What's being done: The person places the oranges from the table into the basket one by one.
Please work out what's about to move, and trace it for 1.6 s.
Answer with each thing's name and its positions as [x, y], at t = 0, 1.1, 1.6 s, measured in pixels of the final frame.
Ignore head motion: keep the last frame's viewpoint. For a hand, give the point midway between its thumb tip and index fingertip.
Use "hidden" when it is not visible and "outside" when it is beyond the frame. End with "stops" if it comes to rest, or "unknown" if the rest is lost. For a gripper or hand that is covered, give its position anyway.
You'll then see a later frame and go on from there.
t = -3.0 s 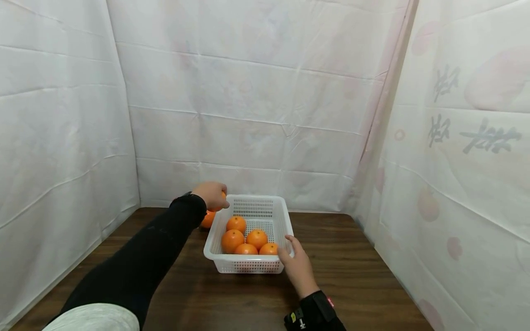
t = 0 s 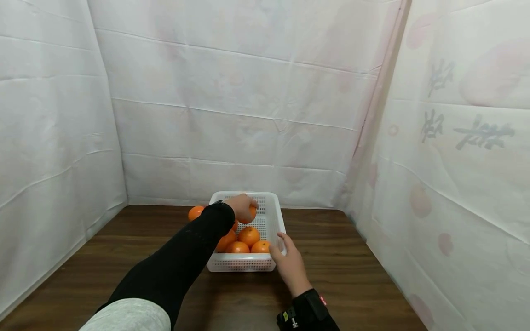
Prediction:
orange: [250, 211] [251, 221] [252, 224]

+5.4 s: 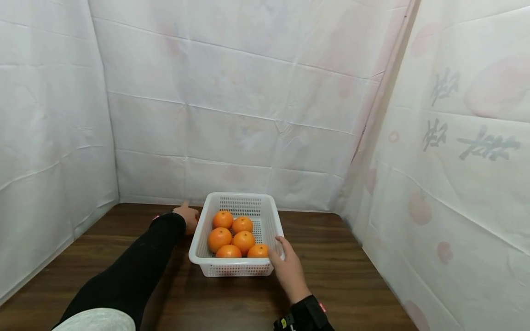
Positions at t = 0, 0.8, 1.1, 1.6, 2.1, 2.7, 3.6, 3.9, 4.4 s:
orange: hidden [187, 236] [187, 237] [186, 236] hidden hidden hidden hidden [178, 219]
left hand: [194, 225] [189, 238] [191, 236] [189, 231] [189, 237] [190, 238] [192, 238] [187, 238] [181, 222]

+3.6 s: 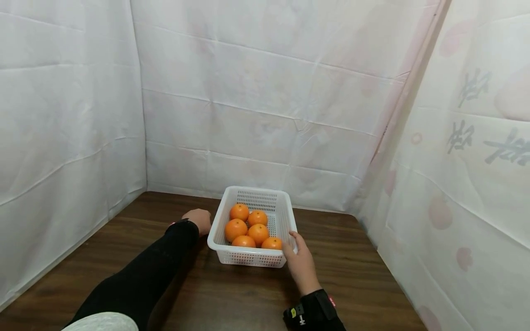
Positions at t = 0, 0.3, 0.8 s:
left hand: [209, 228] [205, 227] [200, 212]

